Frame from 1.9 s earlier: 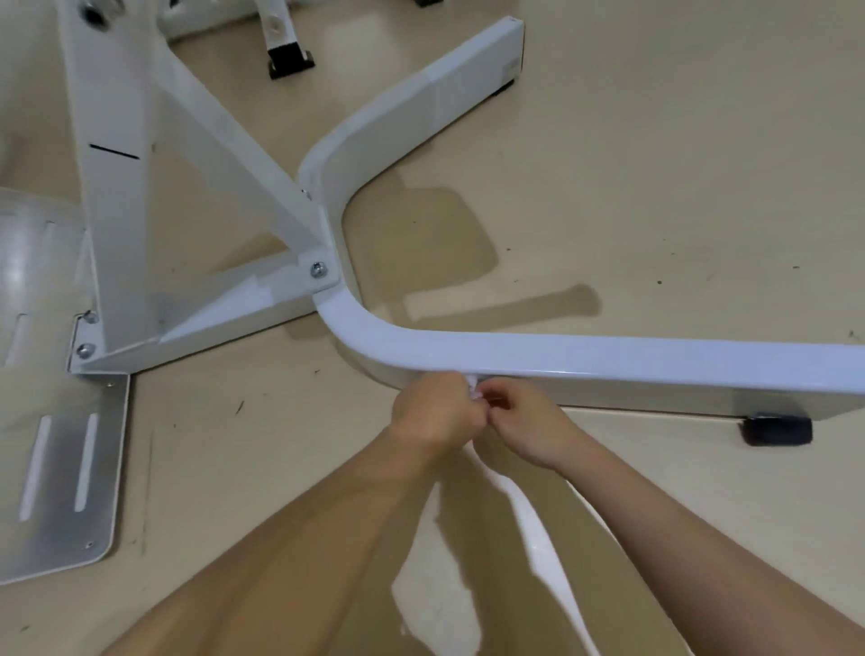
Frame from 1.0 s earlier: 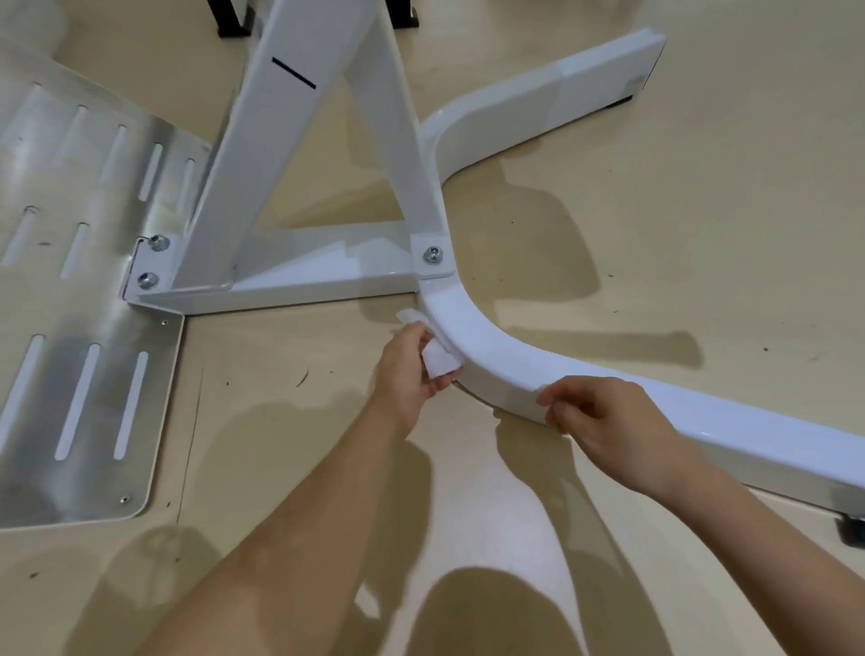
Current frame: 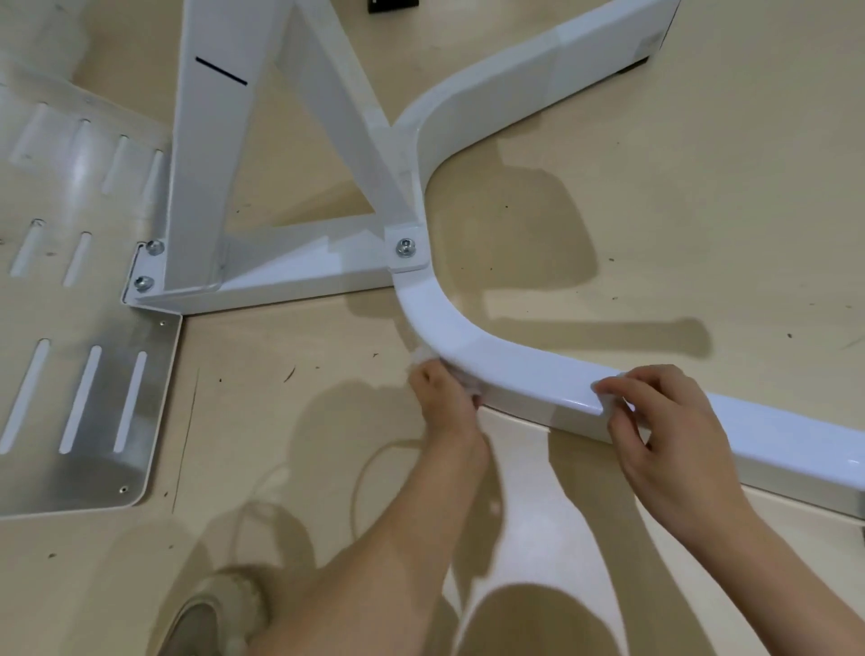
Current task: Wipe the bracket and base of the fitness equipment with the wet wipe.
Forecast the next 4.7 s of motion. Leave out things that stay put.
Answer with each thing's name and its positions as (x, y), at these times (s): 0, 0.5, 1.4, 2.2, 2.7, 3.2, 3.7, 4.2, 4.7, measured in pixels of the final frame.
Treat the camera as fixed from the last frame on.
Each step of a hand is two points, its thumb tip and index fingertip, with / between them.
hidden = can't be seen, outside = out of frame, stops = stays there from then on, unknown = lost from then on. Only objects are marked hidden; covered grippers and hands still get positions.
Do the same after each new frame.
white wet wipe: (453, 372) (503, 393) (824, 509) hidden hidden hidden hidden hidden hidden
left hand: (447, 372)/(453, 364) (471, 358)/(471, 375) (803, 478)/(811, 476) (412, 344)/(477, 326) (371, 267)/(437, 249) (360, 258)/(411, 225) (355, 267)/(401, 241) (365, 277)/(400, 282) (437, 331)/(495, 331)
right hand: (618, 409)/(596, 393) (643, 435)/(614, 421) (827, 502)/(833, 484) (508, 356)/(533, 373) (449, 351)/(459, 350) (383, 258)/(401, 222) (401, 175)/(409, 215) (551, 359)/(618, 410) (760, 402)/(792, 442)

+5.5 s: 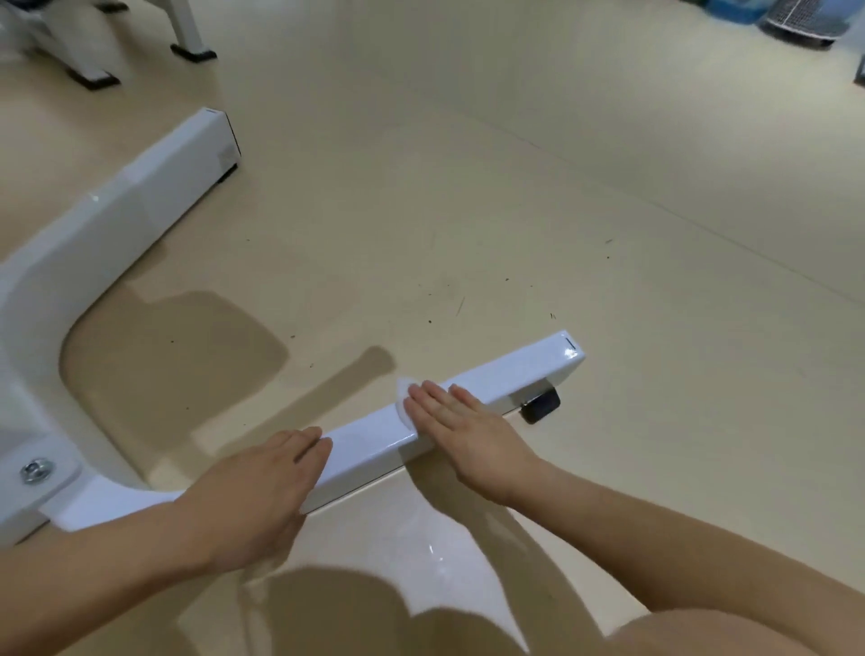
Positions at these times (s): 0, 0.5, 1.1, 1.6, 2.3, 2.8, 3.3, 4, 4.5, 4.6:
white wet wipe: (409, 398) (819, 405) hidden outside outside outside outside outside (207, 107) (216, 135)
left hand: (283, 513)/(318, 457) (802, 378)/(765, 389) unknown
right hand: (472, 436)/(428, 407) (851, 417)/(816, 401) unknown

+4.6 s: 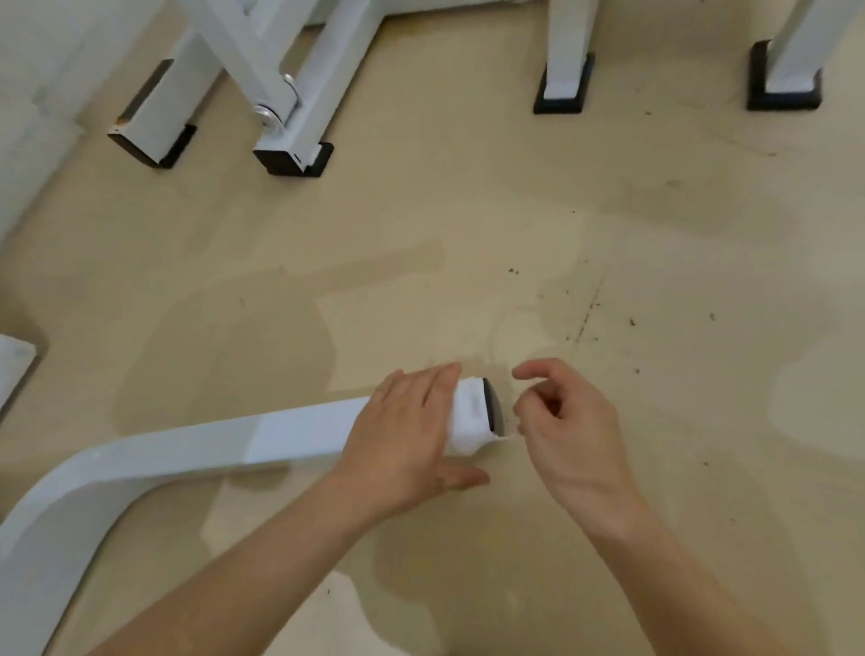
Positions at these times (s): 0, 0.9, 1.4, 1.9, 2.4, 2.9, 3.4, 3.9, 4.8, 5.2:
white wet wipe: (464, 415) (389, 422) (252, 445) (268, 453) (124, 477) (111, 488) (246, 418) (357, 442) (270, 441) (500, 433)
left hand: (479, 462)/(453, 375) (388, 454)/(361, 395) (243, 480)/(219, 429) (244, 412)/(257, 420) (102, 432)/(118, 455) (57, 456)/(88, 468) (308, 406)/(316, 422) (342, 469)/(324, 397) (274, 456)/(258, 404) (476, 419)/(479, 383)
right hand: (530, 394)/(507, 373) (398, 438)/(405, 382) (302, 460)/(333, 407) (301, 404)/(333, 426) (291, 461)/(315, 418) (326, 467)/(344, 419) (315, 435)/(323, 380) (396, 451)/(386, 388) (325, 482)/(311, 421) (501, 462)/(506, 385)

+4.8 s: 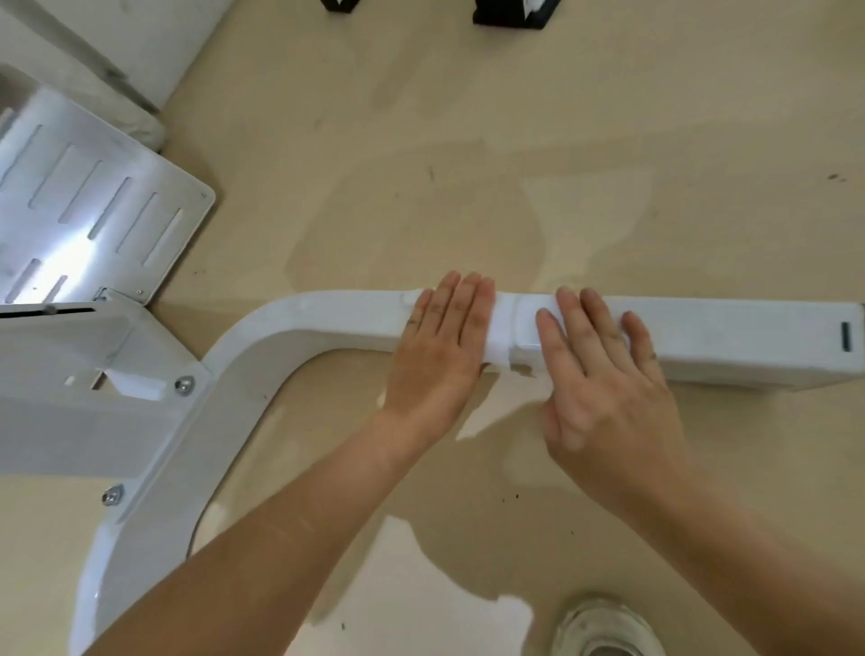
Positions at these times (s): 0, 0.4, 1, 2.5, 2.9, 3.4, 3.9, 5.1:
white wet wipe: (487, 329) (829, 384) (614, 324) (359, 321) (760, 317) (543, 303) (796, 373) (567, 356)
left hand: (483, 346)/(486, 283) (788, 358)/(810, 313) (625, 286)/(567, 327) (379, 332)/(355, 299) (805, 346)/(766, 299) (555, 355)/(561, 284) (758, 413)/(824, 316) (511, 375)/(531, 374)
right hand: (575, 386)/(565, 314) (845, 420)/outside (731, 448)/(694, 348) (742, 425)/(806, 329) (810, 455)/outside (824, 461)/outside (795, 402)/(763, 397) (640, 408)/(618, 359)

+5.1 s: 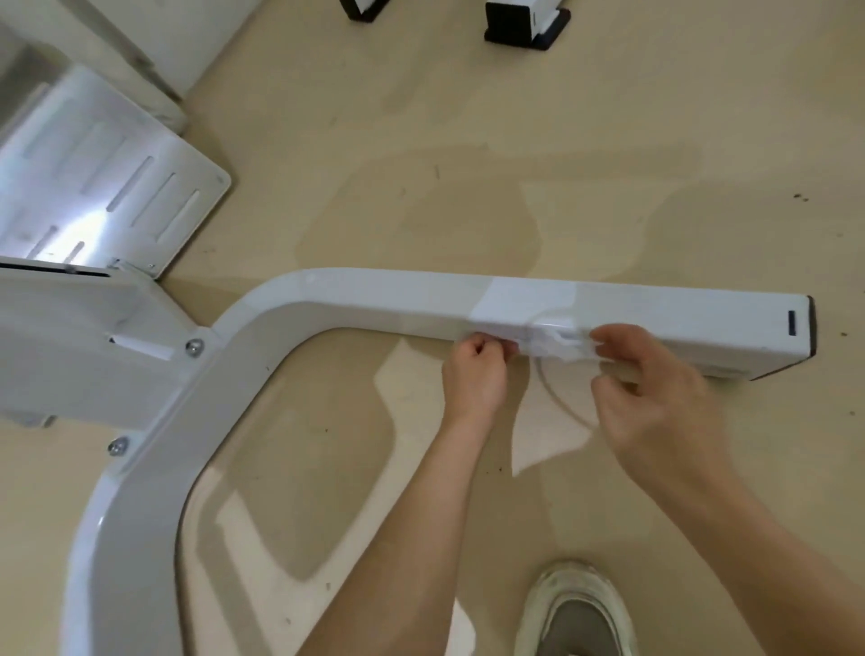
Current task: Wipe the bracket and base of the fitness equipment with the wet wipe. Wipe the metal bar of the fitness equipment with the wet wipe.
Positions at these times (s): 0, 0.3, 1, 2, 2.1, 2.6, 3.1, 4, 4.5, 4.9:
white wet wipe: (541, 338) (386, 342) (368, 333) hidden hidden hidden hidden hidden outside outside
left hand: (490, 353)/(508, 354) (357, 329)/(359, 319) (386, 323)/(388, 306) unknown
right hand: (598, 377)/(582, 335) (517, 375)/(495, 336) (549, 391)/(529, 360) unknown

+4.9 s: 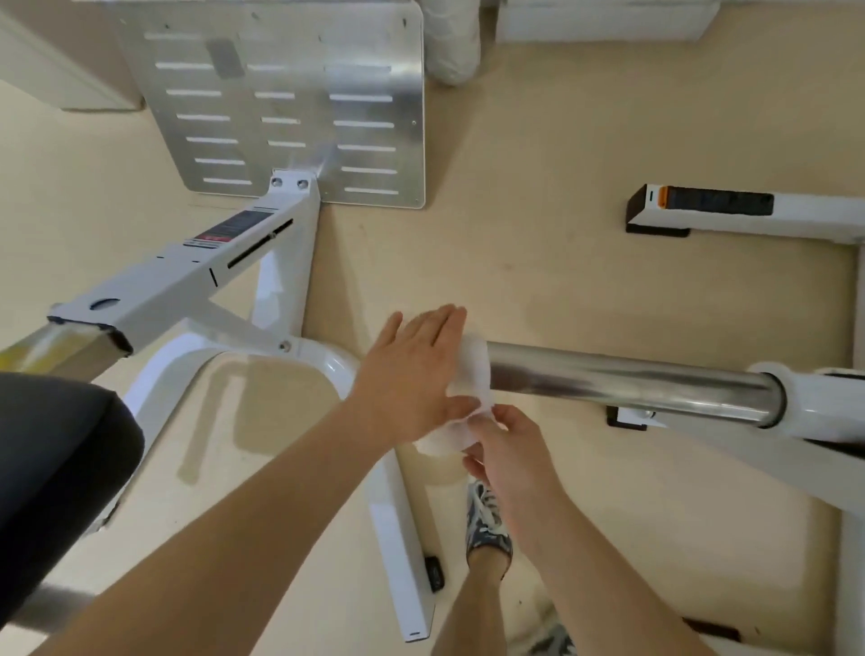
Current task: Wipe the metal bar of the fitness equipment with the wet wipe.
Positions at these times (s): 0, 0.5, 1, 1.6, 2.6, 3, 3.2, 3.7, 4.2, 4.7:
white wet wipe: (462, 392) (565, 375) (497, 367) (739, 401) (797, 388) (854, 405) (735, 423) outside outside outside
left hand: (469, 397)/(456, 315) (531, 380)/(551, 344) (455, 394)/(465, 359) (712, 419)/(740, 322) (743, 439)/(780, 384) (782, 444)/(849, 421) (692, 478)/(731, 489) outside outside outside
right hand: (473, 423)/(467, 411) (636, 442)/(631, 401) (654, 451)/(674, 383) (696, 462)/(678, 453) (798, 548)/(824, 469) outside outside outside outside outside

